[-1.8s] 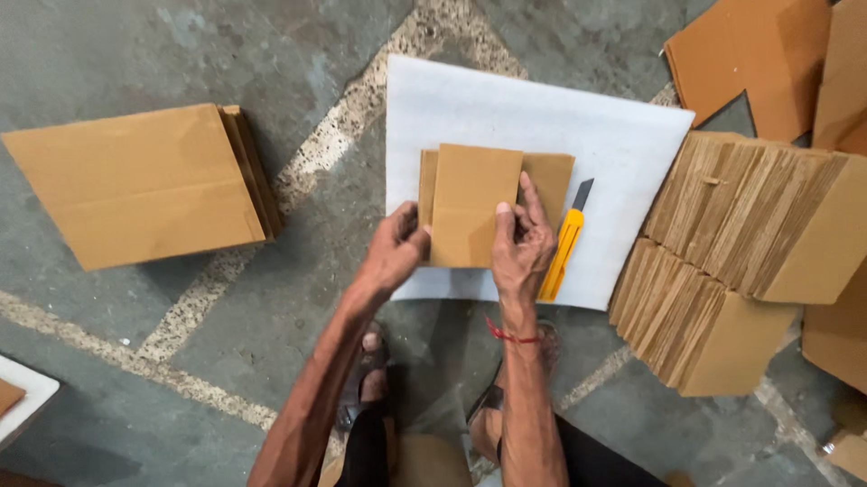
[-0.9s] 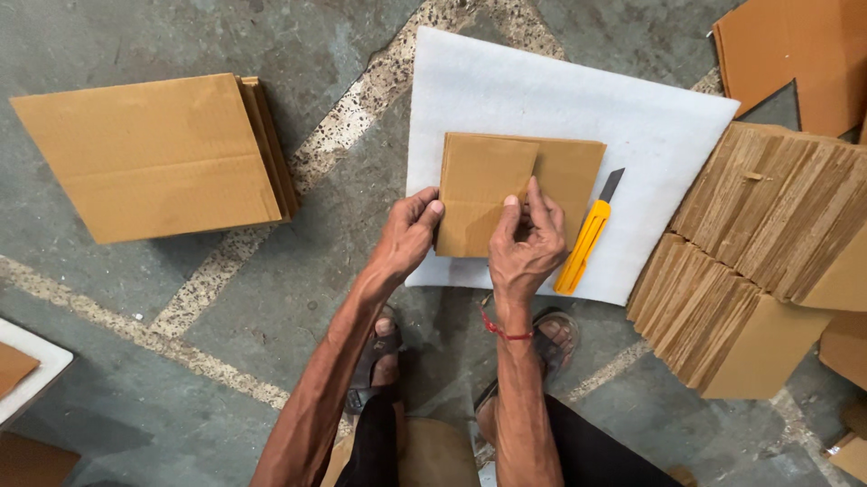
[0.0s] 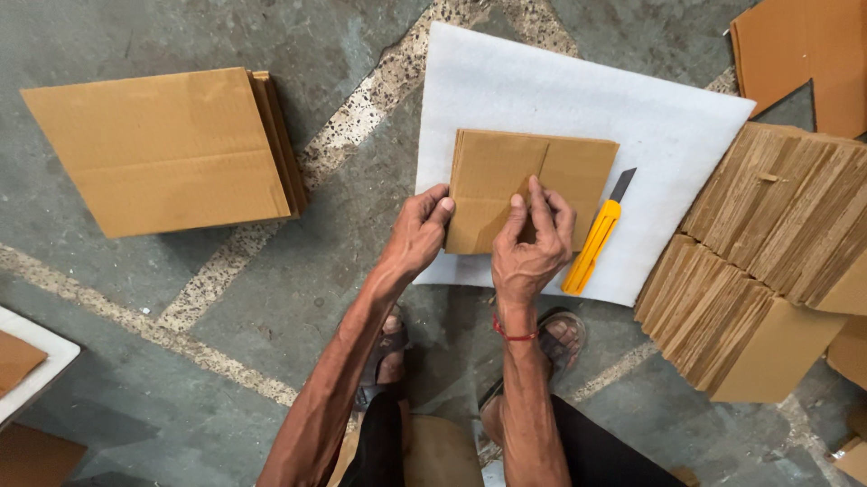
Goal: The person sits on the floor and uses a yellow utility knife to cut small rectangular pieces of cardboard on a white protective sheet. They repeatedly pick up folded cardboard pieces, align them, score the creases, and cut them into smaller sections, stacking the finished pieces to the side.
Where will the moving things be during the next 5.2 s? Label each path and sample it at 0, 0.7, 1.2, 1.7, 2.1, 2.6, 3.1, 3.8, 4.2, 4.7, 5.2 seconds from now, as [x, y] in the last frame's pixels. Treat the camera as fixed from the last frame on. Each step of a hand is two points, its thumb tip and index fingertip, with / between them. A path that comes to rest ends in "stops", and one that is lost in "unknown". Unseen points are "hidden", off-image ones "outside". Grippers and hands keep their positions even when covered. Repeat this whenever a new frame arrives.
left hand: [452, 199]/[467, 198] [452, 200]/[466, 197] [461, 203]/[456, 201] [461, 197]/[445, 200] [464, 190]/[454, 152] [466, 191]/[456, 158] [462, 190]/[451, 160] stops
right hand: [518, 197]/[533, 180] [517, 198]/[529, 179] [514, 199]/[526, 180] [511, 195]/[522, 178] [531, 202]/[579, 181] [557, 203]/[594, 181] [555, 197]/[591, 174] [554, 201]/[600, 181] [510, 202]/[530, 184] stops

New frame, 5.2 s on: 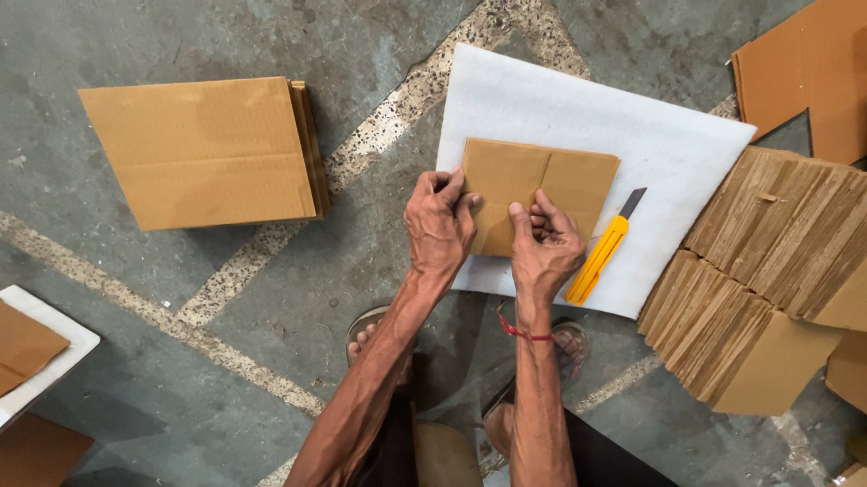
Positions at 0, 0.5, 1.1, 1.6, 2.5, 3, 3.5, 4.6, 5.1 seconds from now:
yellow utility knife: [606, 249] [606, 249] [606, 249] [606, 249] [606, 249] [606, 249] [606, 249] [558, 205] [549, 190]
left hand: [471, 195]/[463, 168] [471, 196]/[462, 168] [453, 232]/[443, 194] [451, 243]/[450, 226] [485, 235]/[516, 144] [494, 234]/[524, 140] [501, 255]/[542, 137] [499, 249]/[539, 136] [500, 241]/[536, 136]
right hand: [516, 206]/[539, 191] [516, 208]/[539, 192] [517, 204]/[537, 190] [519, 204]/[538, 189] [521, 202]/[541, 185] [524, 203]/[541, 184] [543, 212]/[560, 195] [547, 219]/[553, 213] [539, 200]/[546, 198]

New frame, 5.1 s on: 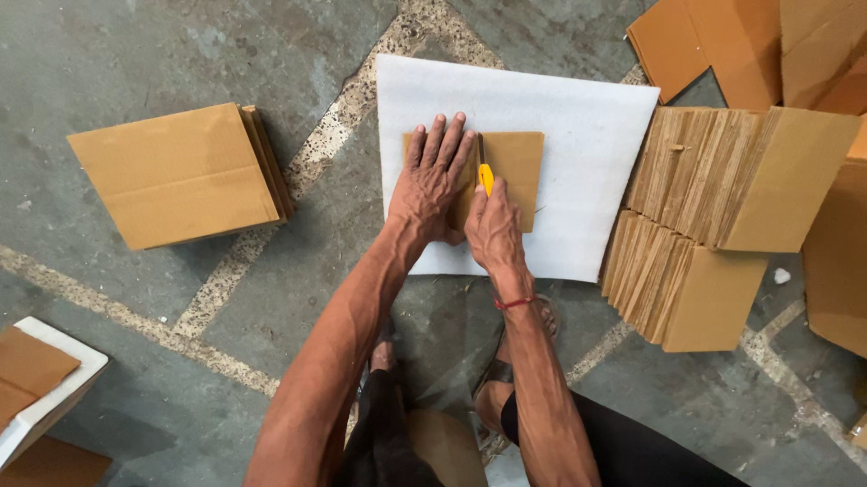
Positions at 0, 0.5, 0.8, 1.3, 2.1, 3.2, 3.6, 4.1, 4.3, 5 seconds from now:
yellow utility knife: [485, 177] [484, 166] [484, 171] [480, 228] [478, 268] [486, 173] [484, 177] [481, 275] [496, 231] [483, 162]
left hand: [453, 233]/[464, 131] [443, 230]/[467, 131] [444, 225]/[468, 132] [456, 237]/[466, 132] [454, 243]/[465, 130] [447, 236]/[467, 132] [449, 221]/[469, 128] [450, 245]/[463, 133] [447, 243]/[462, 135] [447, 212]/[468, 128]
right hand: [477, 188]/[486, 186] [475, 172]/[487, 175] [476, 177]/[488, 180] [472, 235]/[482, 237] [470, 273]/[480, 275] [476, 178]/[487, 180] [477, 186]/[486, 190] [477, 283]/[488, 277] [488, 240]/[496, 242] [475, 170]/[486, 177]

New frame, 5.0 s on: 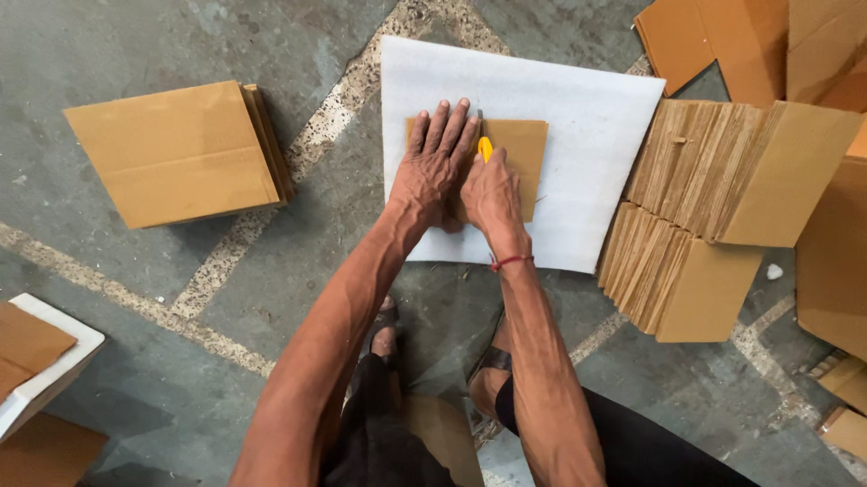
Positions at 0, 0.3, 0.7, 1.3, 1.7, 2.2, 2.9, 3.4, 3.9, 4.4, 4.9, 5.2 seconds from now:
yellow utility knife: [485, 149] [484, 182] [476, 256] [488, 166] [487, 151] [478, 230] [475, 248] [490, 212] [479, 194] [475, 247] [477, 276] [497, 212]
left hand: [447, 199]/[471, 113] [448, 219]/[470, 114] [445, 228]/[467, 115] [447, 208]/[469, 116] [448, 214]/[472, 114] [449, 226]/[469, 117] [447, 233]/[493, 136] [453, 226]/[493, 137] [459, 215]/[497, 135] [450, 231]/[493, 135] stops
right hand: [477, 157]/[487, 164] [477, 194]/[485, 196] [472, 261]/[482, 260] [480, 172]/[488, 175] [477, 160]/[488, 165] [471, 239]/[480, 239] [468, 256]/[477, 253] [481, 220]/[487, 224] [471, 202]/[480, 206] [467, 251]/[475, 253] [467, 276]/[478, 269] [486, 218]/[494, 219]

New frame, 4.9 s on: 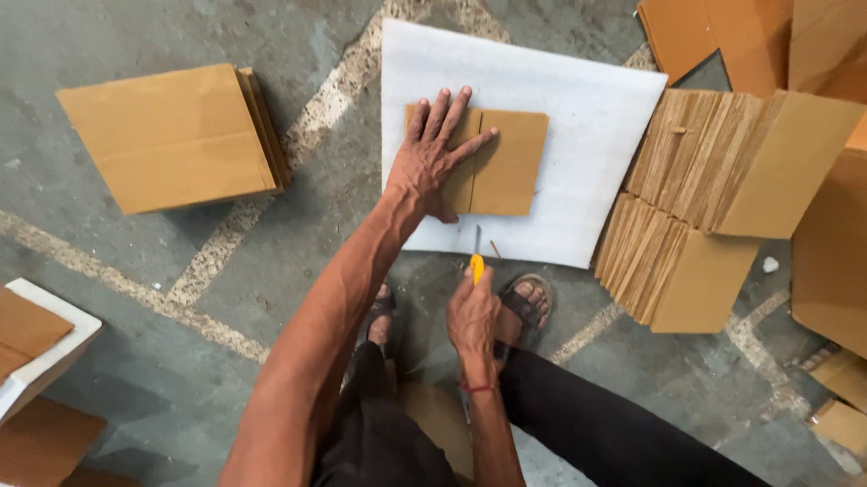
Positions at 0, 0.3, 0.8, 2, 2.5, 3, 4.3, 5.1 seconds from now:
yellow utility knife: [477, 266] [497, 201] [485, 152] [477, 238] [484, 247] [471, 217] [463, 249] [520, 260]
left hand: [446, 224]/[494, 125] [447, 220]/[495, 127] [448, 213]/[473, 106] [449, 220]/[499, 125] stops
right hand: [467, 266]/[478, 259] [486, 208]/[495, 209] [483, 165]/[492, 167] [466, 250]/[473, 248] [474, 249]/[481, 244] [469, 223]/[476, 226] [460, 252]/[467, 253] [516, 171]/[537, 160]

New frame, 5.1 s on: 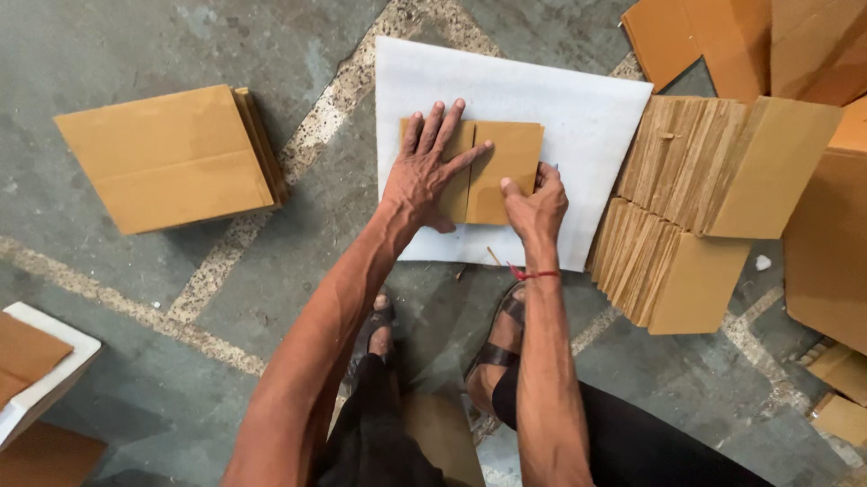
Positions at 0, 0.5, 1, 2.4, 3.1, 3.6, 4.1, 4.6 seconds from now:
yellow utility knife: [512, 239] [546, 226] stops
stack of brown cardboard sheets: [504, 173] [554, 173] [550, 196] [712, 293] stops
left hand: [442, 233]/[487, 138] [444, 231]/[468, 120] [445, 231]/[472, 121] [447, 236]/[467, 126] [421, 180]/[394, 127] [409, 180]/[394, 150] [402, 176]/[395, 155] [409, 176]/[400, 156]
right hand: [508, 182]/[527, 170] [548, 190]/[565, 177] [548, 211]/[574, 188] [595, 239]/[617, 220] [452, 192]/[470, 168] stops

